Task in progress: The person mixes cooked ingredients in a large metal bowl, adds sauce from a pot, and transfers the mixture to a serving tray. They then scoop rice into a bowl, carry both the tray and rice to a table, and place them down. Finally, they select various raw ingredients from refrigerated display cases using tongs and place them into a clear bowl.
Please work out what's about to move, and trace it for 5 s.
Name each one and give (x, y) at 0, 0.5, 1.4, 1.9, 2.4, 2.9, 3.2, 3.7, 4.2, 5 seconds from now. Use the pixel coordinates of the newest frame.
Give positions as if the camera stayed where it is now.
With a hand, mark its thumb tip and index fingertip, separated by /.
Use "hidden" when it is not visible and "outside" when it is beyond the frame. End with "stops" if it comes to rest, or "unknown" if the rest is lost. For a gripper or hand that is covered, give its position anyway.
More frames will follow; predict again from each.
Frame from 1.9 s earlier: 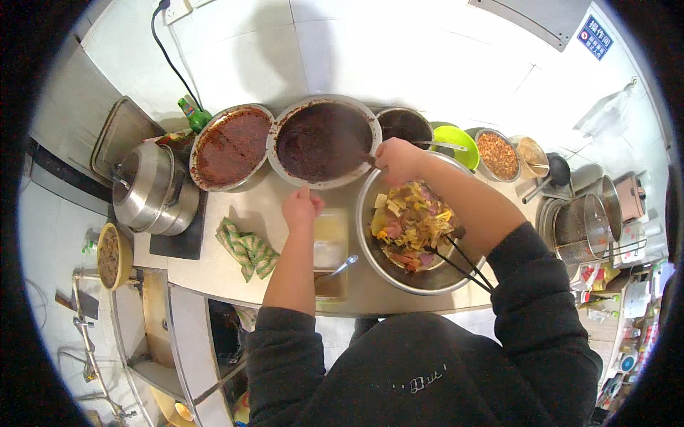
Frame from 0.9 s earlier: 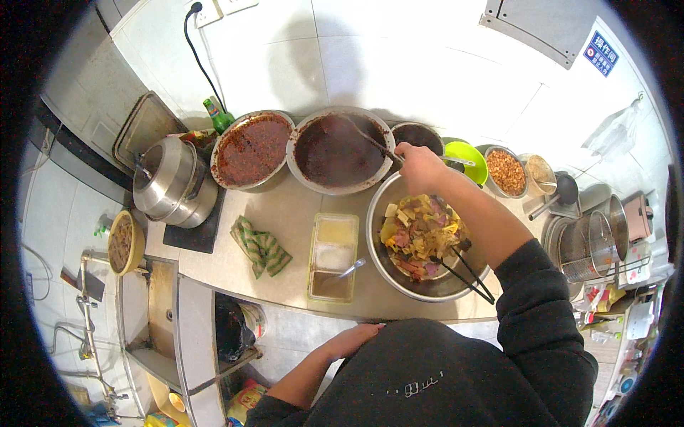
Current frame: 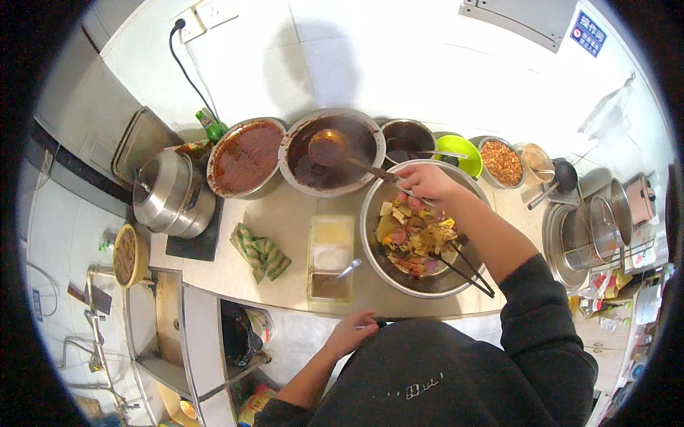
large metal mixing bowl: (425, 230) (425, 230) (427, 229) (437, 228) (484, 243) (484, 238) (479, 238) (515, 253) (526, 253) (528, 253)
oil-stained metal sauce ladle: (363, 165) (459, 207) (362, 163) (363, 160) (363, 160) hidden hidden hidden hidden hidden
black ladle with steel handle: (555, 185) (555, 185) (555, 185) (555, 185) (561, 181) (659, 191) (665, 222) (624, 223) (620, 218) (642, 207)
left hand: (375, 325)/(375, 317) (390, 321)/(385, 314) (395, 285)/(395, 282) (403, 292)/(393, 286) (449, 305)/(444, 300) (453, 299)/(452, 296) (451, 302)/(449, 302) (492, 317)/(488, 321) (503, 319)/(497, 323) (508, 313)/(502, 315)
right hand: (408, 195)/(395, 188) (509, 284)/(502, 279) (397, 217)/(393, 213) (498, 211)/(500, 200) (531, 192)/(530, 190) (657, 215)/(659, 201) (654, 254)/(654, 246) (617, 244)/(615, 242) (619, 230)/(618, 230) (649, 236)/(645, 224)

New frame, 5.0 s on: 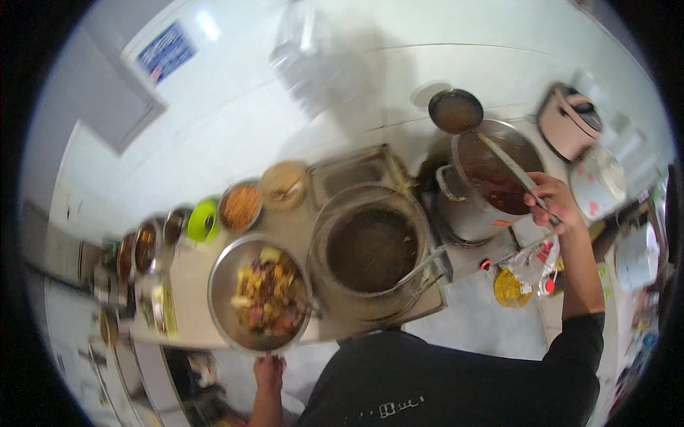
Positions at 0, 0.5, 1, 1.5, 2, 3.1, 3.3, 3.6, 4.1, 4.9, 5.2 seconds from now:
large metal mixing bowl: (260, 295) (259, 296) (261, 296) (261, 295) (253, 285) (211, 323) (206, 303) (203, 302) (200, 302) (199, 306) (200, 325)
long black chopsticks: (308, 310) (308, 310) (308, 310) (308, 310) (308, 310) (294, 293) (288, 284) (252, 297) (247, 309) (246, 305) (251, 295)
black ladle with steel handle: (494, 149) (307, 229) (298, 210) (372, 170) (357, 167) stops
left hand: (268, 351)/(267, 351) (273, 352)/(275, 353) (273, 353)/(276, 354) (270, 354)/(277, 354) (244, 338)/(249, 341) (209, 356)/(216, 355) (205, 337)/(212, 335) (203, 333)/(213, 332) (200, 334)/(208, 332) (205, 339)/(215, 341) (208, 357)/(218, 361)
right hand: (539, 200)/(525, 177) (370, 232)/(353, 231) (393, 221)/(383, 224) (426, 208)/(423, 205) (411, 332)/(400, 327) (262, 327)/(254, 316) (255, 317)/(246, 307) (222, 322)/(214, 315) (221, 333)/(216, 326) (220, 328)/(212, 322) (220, 319)/(218, 312)

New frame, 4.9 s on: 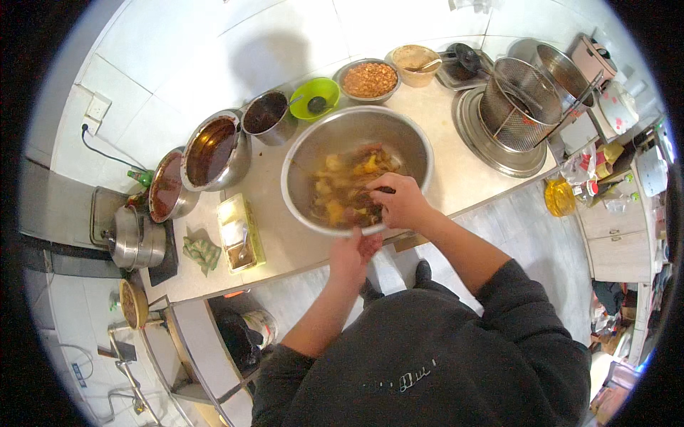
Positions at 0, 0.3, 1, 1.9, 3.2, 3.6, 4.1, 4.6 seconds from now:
large metal mixing bowl: (357, 171) (359, 199) (350, 173) (343, 178) (333, 177) (340, 166) stops
long black chopsticks: (376, 190) (384, 176) (393, 185) (392, 183) (384, 183) (385, 179) (392, 209) hidden
left hand: (354, 228)/(365, 230) (356, 260)/(366, 263) (342, 233)/(350, 234) (341, 240)/(346, 240) (330, 242)/(339, 244) (357, 226)/(367, 229) (341, 347)/(345, 335) (330, 419)/(335, 411)
right hand: (388, 199)/(377, 191) (390, 183)/(387, 174) (406, 195)/(395, 188) (402, 192)/(394, 185) (397, 182)/(389, 170) (387, 170)/(375, 168) (395, 217)/(384, 212) (436, 230)/(436, 223)

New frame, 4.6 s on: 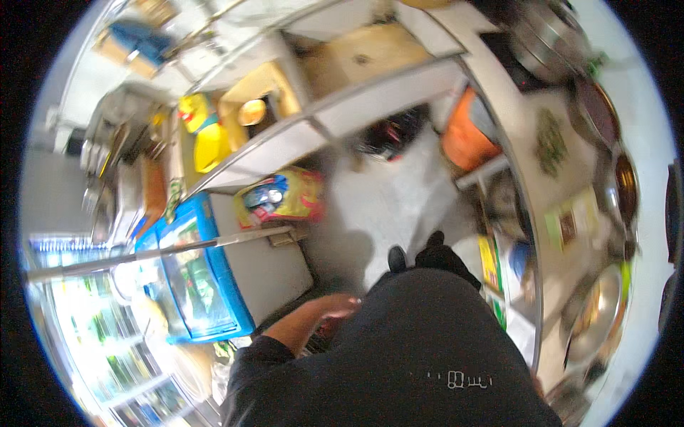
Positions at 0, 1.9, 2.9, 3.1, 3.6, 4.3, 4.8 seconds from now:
rectangular metal tray with black interior: hidden (77, 133) (81, 136) (81, 136) (80, 144) (81, 152) (81, 150)
left hand: (355, 311)/(363, 310) (74, 142)/(77, 146) (75, 128)/(73, 136) (75, 129)/(72, 137) (66, 154)/(63, 156) (86, 178)/(87, 177) (88, 177)/(88, 175)
right hand: (517, 361)/(519, 358) (160, 144)/(156, 146) (159, 149)/(159, 149) stops

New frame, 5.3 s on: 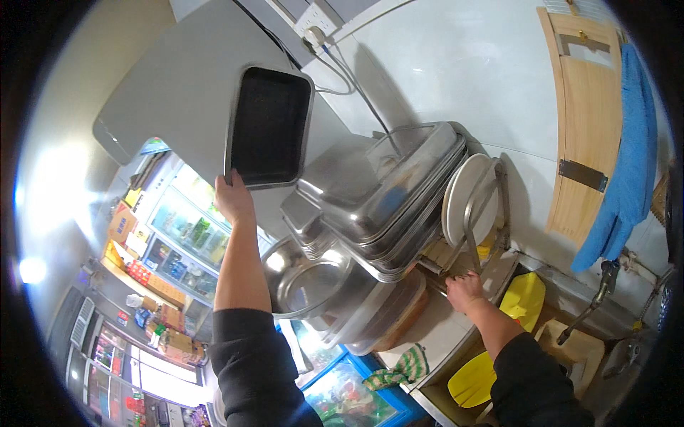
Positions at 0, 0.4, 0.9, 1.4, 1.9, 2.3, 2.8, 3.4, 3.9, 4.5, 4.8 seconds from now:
rectangular metal tray with black interior: (269, 126) (326, 241) hidden hidden hidden hidden hidden hidden hidden hidden hidden
left hand: (238, 170)/(235, 179) (278, 320)/(285, 315) outside unknown
right hand: (451, 291)/(451, 287) (446, 320)/(441, 301) unknown

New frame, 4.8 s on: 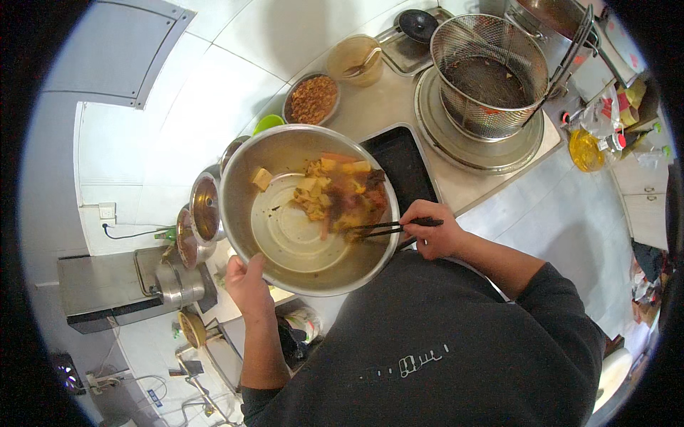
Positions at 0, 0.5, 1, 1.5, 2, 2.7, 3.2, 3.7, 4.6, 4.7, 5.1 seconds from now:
large metal mixing bowl: (308, 210) (321, 195) (331, 181) (330, 189) (324, 198) (318, 199) (319, 198) (314, 207) (294, 248) (291, 245) (288, 217)
long black chopsticks: (391, 227) (407, 210) (373, 186) (324, 166) (389, 166) (422, 181) (405, 202) (426, 184) (422, 174) (415, 179) (313, 244)
left hand: (258, 255)/(256, 260) (271, 229)/(270, 242) (291, 225)/(286, 240) (295, 233)/(289, 246) (295, 251)/(290, 263) (286, 257)/(282, 267) (286, 264)/(282, 272) (281, 266)/(277, 277) (260, 301)/(262, 291) (263, 297)/(265, 287) (291, 273)/(297, 267)
right hand: (414, 231)/(406, 229) (415, 218)/(414, 214) (394, 199)/(384, 191) (361, 201)/(351, 188) (394, 171)/(394, 163) (447, 187)/(437, 180) (436, 198)/(423, 191) (449, 196)/(441, 184) (436, 187)/(430, 178) (421, 191)/(413, 181) (338, 275)/(325, 269)

